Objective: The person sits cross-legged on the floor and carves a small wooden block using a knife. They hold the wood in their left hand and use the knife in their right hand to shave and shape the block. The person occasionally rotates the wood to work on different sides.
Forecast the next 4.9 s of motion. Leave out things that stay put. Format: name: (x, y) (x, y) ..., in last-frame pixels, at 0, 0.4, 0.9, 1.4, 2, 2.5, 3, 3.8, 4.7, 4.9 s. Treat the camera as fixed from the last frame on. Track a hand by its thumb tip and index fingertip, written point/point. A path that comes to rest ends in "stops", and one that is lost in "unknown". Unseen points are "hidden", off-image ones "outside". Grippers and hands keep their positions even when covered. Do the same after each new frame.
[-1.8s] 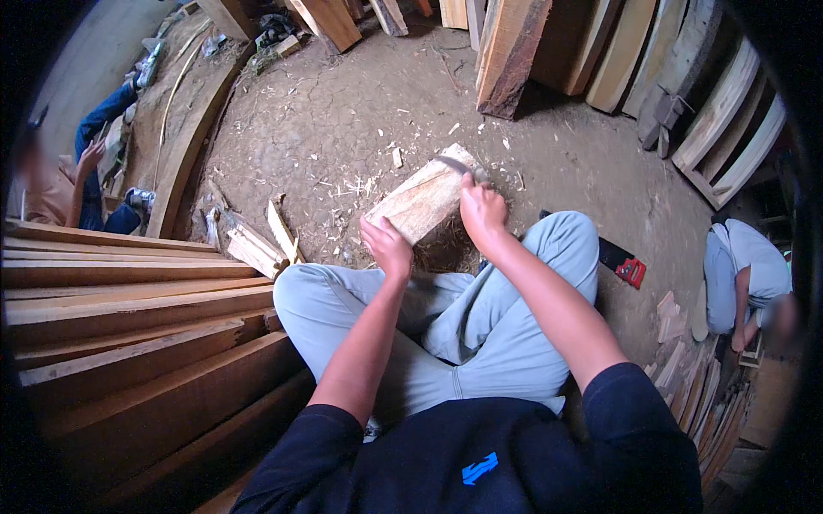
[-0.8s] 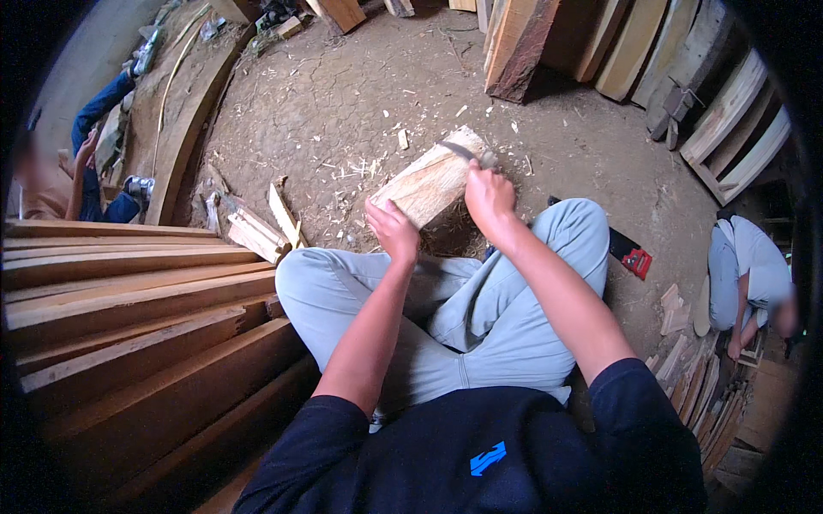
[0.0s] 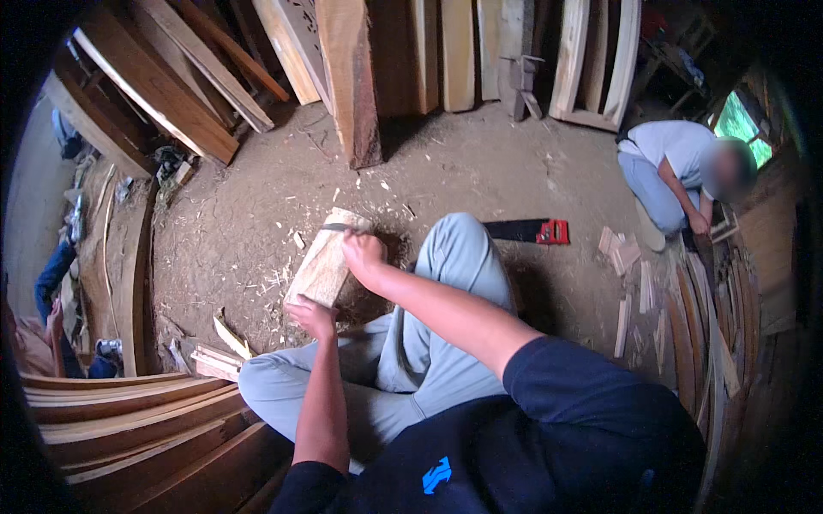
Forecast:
carving knife: (345, 229) (334, 231) (335, 232) (334, 221) (342, 229) (341, 231) (335, 233) (332, 215) (350, 226) (350, 223)
left hand: (285, 297)/(269, 305) (289, 299)/(274, 306) (290, 300)/(273, 307) (291, 297)/(274, 304) (299, 287)/(276, 280) (340, 307)/(291, 282) (350, 303)/(291, 284) unknown
right hand: (339, 245)/(341, 237) (352, 245)/(351, 237) (353, 245)/(351, 236) (344, 231)/(346, 228) (361, 244)/(354, 231) (359, 249)/(352, 234) (352, 244)/(348, 238) (346, 225)/(344, 221) (365, 239)/(365, 231) (364, 239)/(364, 229)

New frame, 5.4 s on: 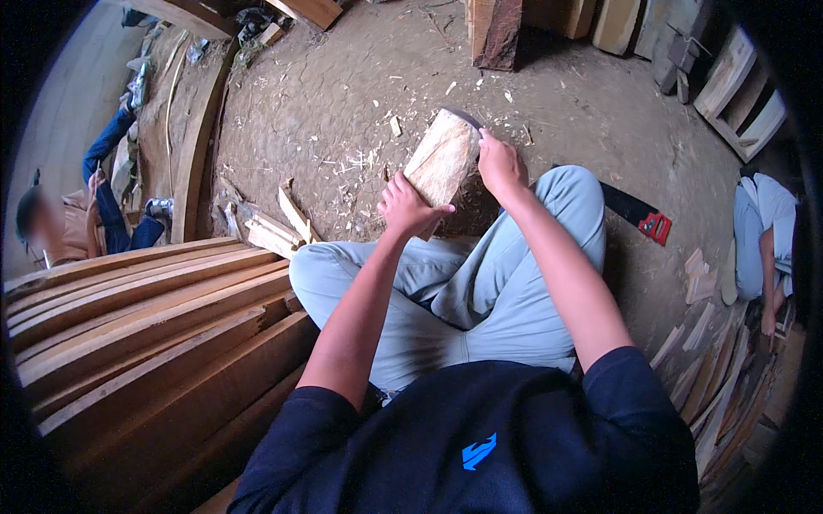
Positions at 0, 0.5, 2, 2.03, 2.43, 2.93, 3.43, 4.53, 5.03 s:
carving knife: (473, 122) (467, 125) (455, 130) (456, 129) (460, 114) (454, 129) (451, 131) (455, 133) (458, 130)
right hand: (484, 139)/(483, 132) (479, 139)/(481, 142) (468, 145)/(469, 141) (469, 147)/(469, 142) (467, 129)/(469, 120) (469, 149)/(467, 137) (466, 148)/(464, 139) (470, 154)/(468, 142) (473, 149)/(472, 141)

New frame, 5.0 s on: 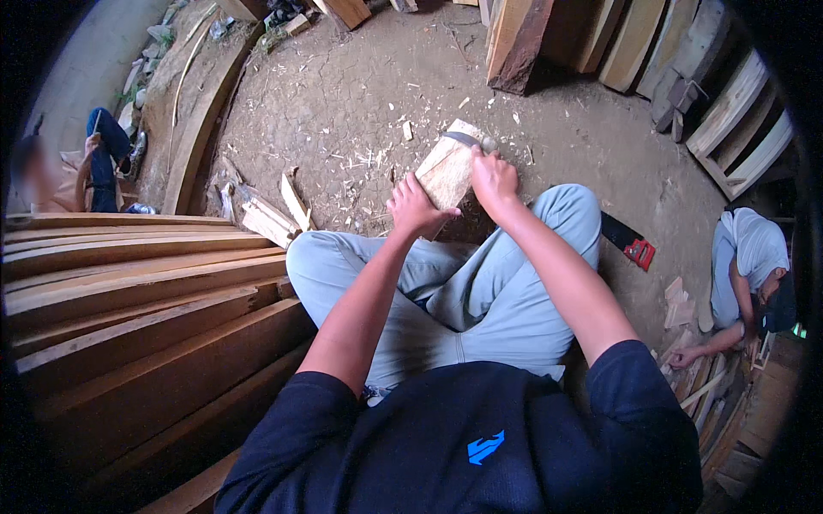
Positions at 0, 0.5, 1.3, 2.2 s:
carving knife: (469, 141) (485, 130) (461, 136) (465, 141)
right hand: (482, 161)/(481, 154) (495, 149)/(495, 140) (470, 158)/(470, 150) (477, 163)/(475, 152)

